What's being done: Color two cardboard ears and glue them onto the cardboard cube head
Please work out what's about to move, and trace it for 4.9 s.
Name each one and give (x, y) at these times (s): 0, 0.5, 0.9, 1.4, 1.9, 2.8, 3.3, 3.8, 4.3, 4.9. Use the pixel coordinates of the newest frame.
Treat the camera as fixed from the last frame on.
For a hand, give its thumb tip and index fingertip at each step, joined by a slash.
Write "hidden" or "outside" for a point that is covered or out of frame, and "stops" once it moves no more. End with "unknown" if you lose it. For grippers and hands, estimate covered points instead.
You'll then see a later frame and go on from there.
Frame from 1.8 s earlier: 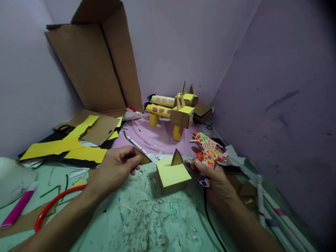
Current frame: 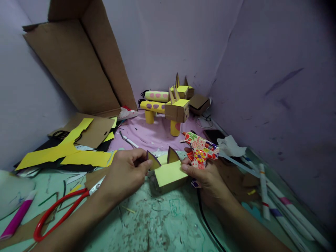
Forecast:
colorful patterned glue gun: (201, 149) (200, 150) (200, 150) (199, 150) (199, 150) (199, 151) (198, 151) (197, 154) (197, 153) (195, 161)
left hand: (151, 161)/(148, 172) (153, 161)/(150, 171) (153, 160)/(150, 171) (154, 160)/(152, 170) (154, 161)/(151, 171) (154, 161)/(150, 171) (154, 161)/(150, 171) (156, 164)/(154, 169) (156, 178)/(150, 158) (163, 195)/(160, 159)
right hand: (182, 166)/(186, 162) (182, 166)/(187, 162) (181, 166)/(186, 163) (181, 166)/(185, 164) (181, 167)/(185, 163) (180, 166)/(185, 163) (181, 167)/(185, 166) (178, 169)/(183, 162) (187, 161)/(193, 167) (199, 169)/(202, 170)

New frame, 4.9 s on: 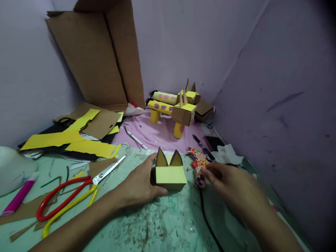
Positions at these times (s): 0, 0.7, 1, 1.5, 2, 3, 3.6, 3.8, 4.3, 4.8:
left hand: (165, 190)/(164, 157) (167, 190)/(166, 160) (167, 188)/(165, 159) (166, 191)/(165, 158) (166, 190)/(165, 159) (167, 192)/(165, 158) (153, 159)/(151, 158) (154, 159)/(151, 159) (160, 162)/(157, 164) (158, 163)/(156, 167)
right hand: (200, 170)/(202, 172) (180, 161)/(179, 165) (180, 159)/(180, 165) (180, 160)/(179, 165) (180, 159)/(181, 167) (194, 154)/(187, 152) (190, 157)/(185, 155) (187, 159)/(182, 156) (184, 160)/(181, 163) (184, 161)/(181, 165)

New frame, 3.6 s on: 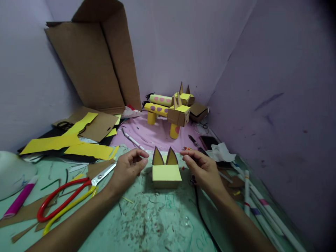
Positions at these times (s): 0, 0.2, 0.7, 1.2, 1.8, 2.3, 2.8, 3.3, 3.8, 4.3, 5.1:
left hand: (150, 159)/(148, 158) (150, 159)/(148, 159) (156, 162)/(153, 164) (154, 163)/(152, 166) (156, 182)/(152, 152) (159, 158)/(158, 157) (160, 160)/(158, 165) (160, 160)/(160, 165) (160, 160)/(159, 165) stops
right hand: (185, 156)/(179, 154) (182, 158)/(177, 155) (178, 159)/(176, 162) (179, 160)/(176, 164) (183, 160)/(181, 147) (174, 156)/(171, 150) (172, 156)/(172, 159) stops

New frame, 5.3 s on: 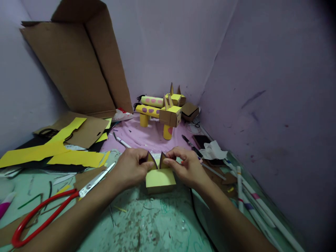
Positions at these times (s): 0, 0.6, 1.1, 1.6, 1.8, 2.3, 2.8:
cardboard cube head with yellow top: (160, 180) (160, 180) (160, 180) (160, 182) (158, 181) (154, 182) (151, 190)
yellow pointed cardboard ear: (151, 160) (151, 160) (150, 160) (149, 161) (146, 155) (146, 154) (143, 165)
left hand: (152, 163)/(150, 169) (151, 163)/(150, 168) (152, 166)/(149, 162) (153, 201)/(153, 163) (153, 194)/(153, 164) (155, 196)/(149, 159) (146, 210)/(148, 164)
right hand: (165, 159)/(165, 163) (165, 159)/(165, 162) (172, 156)/(170, 144) (167, 195)/(169, 150) (165, 186)/(170, 149) (164, 187)/(165, 153) (167, 178)/(162, 165)

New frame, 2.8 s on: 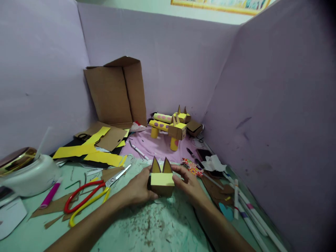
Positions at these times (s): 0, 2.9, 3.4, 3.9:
cardboard cube head with yellow top: (162, 183) (187, 166) (177, 173) (178, 174)
yellow pointed cardboard ear: (155, 166) (167, 167) (159, 178) (159, 180)
scissors with red and yellow handles: (97, 190) hidden (131, 181) (130, 180)
right hand: (174, 175)/(170, 168) (196, 161)/(189, 159) (187, 169)/(181, 164) (189, 170)/(183, 166)

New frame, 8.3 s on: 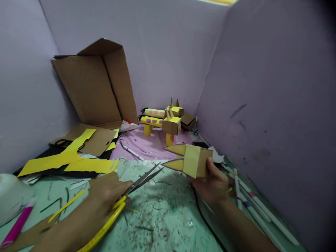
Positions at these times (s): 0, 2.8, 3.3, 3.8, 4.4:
cardboard cube head with yellow top: (197, 162) (189, 171) (190, 163) (185, 167) (164, 183)
yellow pointed cardboard ear: (174, 165) (167, 178) (167, 164) (162, 162) (152, 161)
scissors with red and yellow handles: (124, 197) (126, 203) hidden hidden (100, 184)
left hand: (132, 195)/(133, 203) (133, 205)/(135, 214) unknown
right hand: (208, 156)/(198, 152) (199, 167)/(191, 162) (199, 160)/(192, 153) (194, 167)/(189, 157) (166, 208)/(161, 171)

